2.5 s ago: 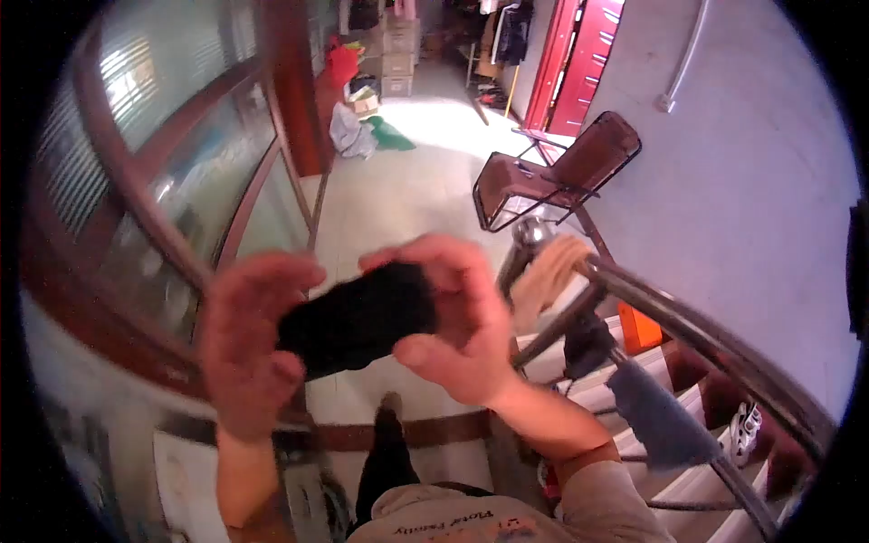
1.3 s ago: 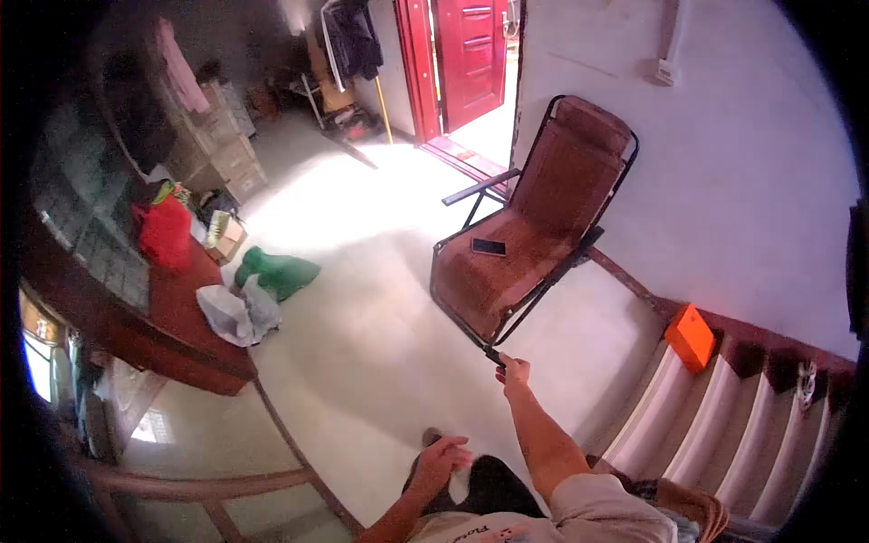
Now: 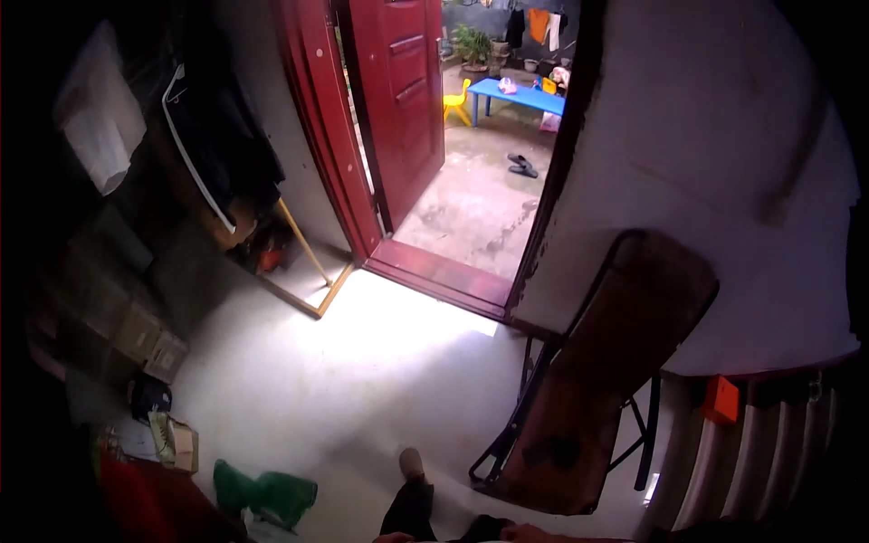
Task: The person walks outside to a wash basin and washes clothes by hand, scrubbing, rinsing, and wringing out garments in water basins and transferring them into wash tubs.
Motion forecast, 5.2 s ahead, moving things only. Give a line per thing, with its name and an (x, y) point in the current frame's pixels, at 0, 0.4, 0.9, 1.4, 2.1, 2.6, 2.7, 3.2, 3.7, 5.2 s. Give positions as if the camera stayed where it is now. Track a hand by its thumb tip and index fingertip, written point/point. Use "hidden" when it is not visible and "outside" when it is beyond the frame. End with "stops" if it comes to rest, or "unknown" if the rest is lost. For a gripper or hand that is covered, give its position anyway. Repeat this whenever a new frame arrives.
left hand: (407, 542)/(409, 538) (379, 437)/(388, 436) (413, 260)/(423, 263) (430, 144)/(438, 149) (499, 112)/(495, 116) (547, 93)/(548, 96) (555, 93)/(556, 96) (591, 106)/(594, 109) (598, 120)/(596, 122) (604, 94)/(602, 96)
right hand: (501, 541)/(503, 538) (451, 435)/(457, 437) (455, 261)/(458, 268) (459, 166)/(460, 172) (519, 127)/(516, 131) (570, 96)/(569, 101) (579, 103)/(578, 107) (606, 130)/(606, 133) (615, 132)/(615, 137) (622, 97)/(622, 98)

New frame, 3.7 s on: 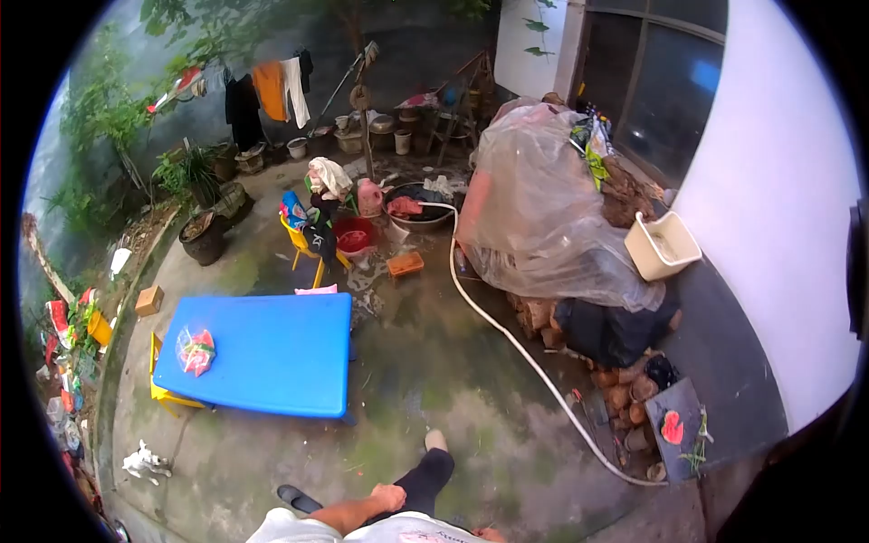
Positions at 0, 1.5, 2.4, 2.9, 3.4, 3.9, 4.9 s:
left hand: (403, 502)/(401, 500) (401, 235)/(398, 241) (397, 193)/(398, 197) (401, 206)/(401, 200) (402, 213)/(402, 214) (398, 184)/(397, 182) (401, 200)/(401, 200)
right hand: (468, 536)/(472, 528) (447, 213)/(448, 214) (458, 203)/(457, 209) (411, 204)/(408, 197) (410, 218)/(410, 216) (414, 184)/(413, 180) (412, 206)/(410, 202)

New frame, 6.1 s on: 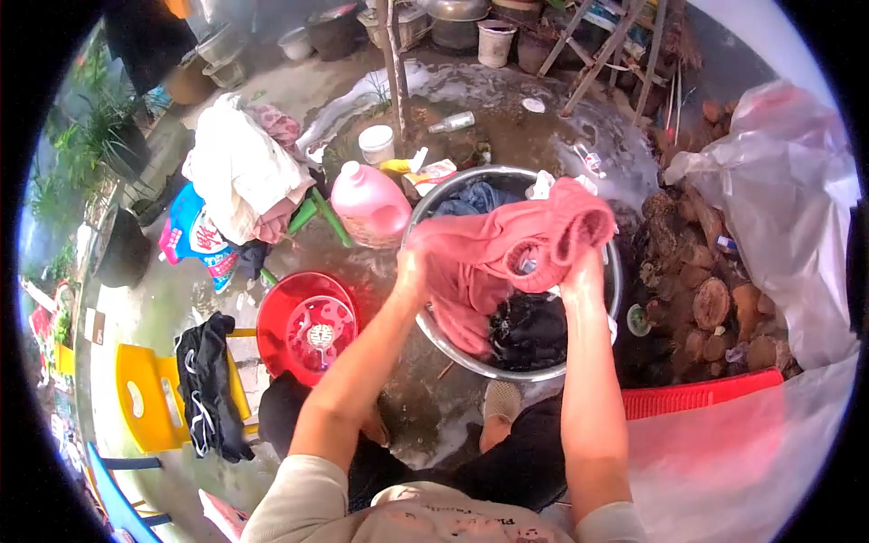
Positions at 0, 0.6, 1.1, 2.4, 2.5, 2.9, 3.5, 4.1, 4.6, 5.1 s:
dusty pink garment: (500, 255) (348, 226) (120, 322) (202, 366) stops
blue jeans: (472, 202) (472, 202) (472, 202) (509, 231) (505, 232) (497, 257) (497, 258) (478, 294) (485, 291) (485, 291)
left hand: (432, 237)/(444, 226) (251, 123)/(269, 122) unknown
right hand: (574, 222)/(571, 209) (457, 243)/(439, 234) (376, 286)/(376, 282) (488, 271)/(506, 234) (486, 282)/(497, 247) (485, 318)/(477, 305) (481, 284)/(477, 270) (490, 294)/(495, 288) (557, 333)/(563, 322) (496, 328)/(509, 307)

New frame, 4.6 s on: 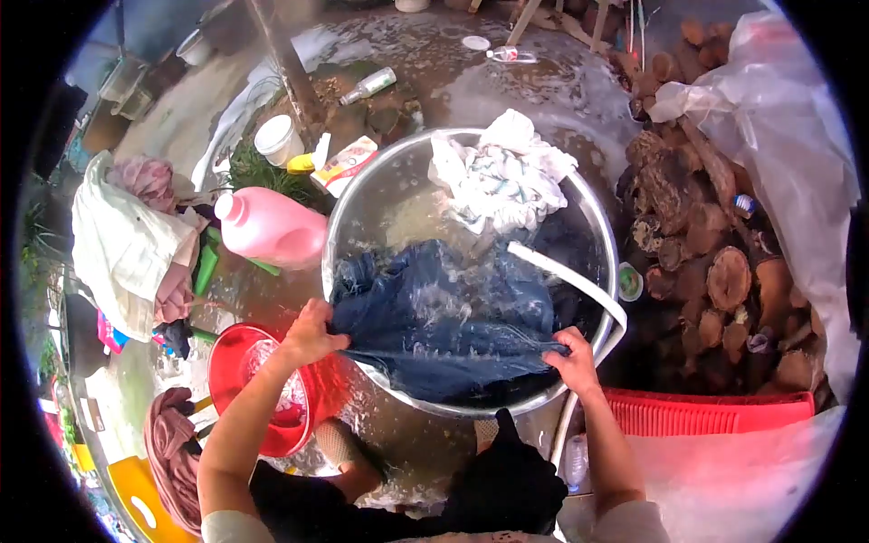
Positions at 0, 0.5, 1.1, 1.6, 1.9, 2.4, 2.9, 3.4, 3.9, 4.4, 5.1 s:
blue jeans: (441, 319) (446, 299) (427, 312) (452, 299) (441, 311) (470, 338) (488, 307) (448, 316) (446, 300) (465, 317) (457, 307)
left hand: (346, 339)/(335, 312) (424, 326)/(429, 295) (493, 385)/(517, 369) (442, 359)/(448, 322) (438, 332)/(424, 318) (417, 327)/(412, 325) (321, 249)/(302, 218) (424, 358)/(422, 303) (425, 340)/(422, 312) (371, 303)/(364, 271) (433, 344)/(418, 292)
right hand: (546, 353)/(552, 336) (468, 345)/(480, 315) (509, 314)/(495, 311) (482, 352)/(497, 311) (474, 337)/(493, 302) (534, 340)/(539, 317) (686, 263)/(700, 210) (498, 357)/(503, 304) (481, 346)/(482, 307) (548, 304)/(553, 258) (496, 328)/(496, 283)

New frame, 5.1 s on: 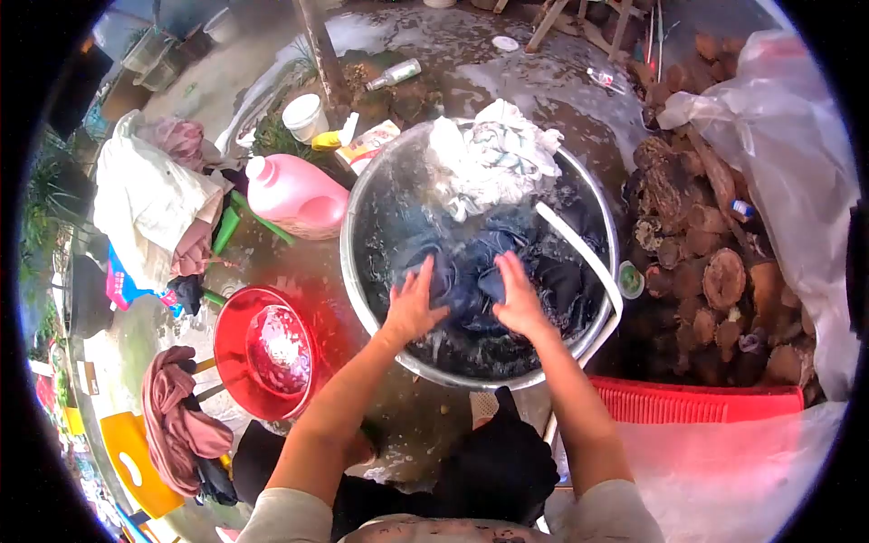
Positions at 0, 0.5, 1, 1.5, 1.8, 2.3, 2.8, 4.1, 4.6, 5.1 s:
blue jeans: (464, 278) (452, 271) (464, 207) (449, 238) (444, 286) (436, 289) (452, 263) (322, 287) (272, 274) (258, 305)
left hand: (439, 310)/(430, 259) (430, 315)/(427, 306) (339, 220)/(316, 186) (336, 281)/(339, 241) (396, 338)/(386, 318) (387, 415)/(363, 362) (438, 358)/(385, 313) outside unknown
right hand: (500, 301)/(502, 258) (476, 321)/(471, 297) (624, 172)/(630, 141) (551, 235)/(571, 183) (477, 309)/(492, 278) (408, 352)/(418, 282) (485, 292)/(516, 246) (394, 406)/(337, 386) (378, 331)/(290, 311) (284, 396)/(221, 366)

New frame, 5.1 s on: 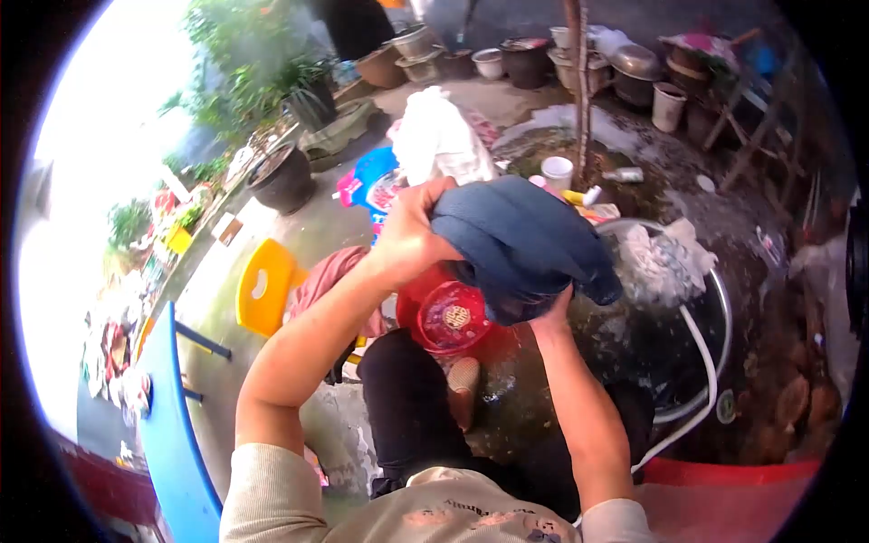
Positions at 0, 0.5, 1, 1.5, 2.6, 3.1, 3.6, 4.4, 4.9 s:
blue jeans: (519, 244) (300, 263) (324, 309) (329, 296) stops
plain black garment: (659, 356) (659, 356) (659, 356) (659, 356) (661, 335) (633, 299) (623, 315) (706, 298) (652, 326)
left hand: (466, 249)/(464, 215) (216, 309)/(210, 293) (275, 351)/(259, 354) (483, 288)/(490, 277) (576, 326)/(572, 328) (575, 332)/(578, 315) (582, 340)/(589, 320) (659, 286)/(661, 277) (587, 336)/(606, 318)
right hand: (569, 251)/(539, 227) (330, 242)/(345, 239) (563, 305)/(570, 293) (617, 369)/(627, 355) (662, 344)/(675, 338) (600, 264)/(602, 260) (609, 355)/(619, 338) (743, 336)/(746, 332) (638, 357)/(649, 335)

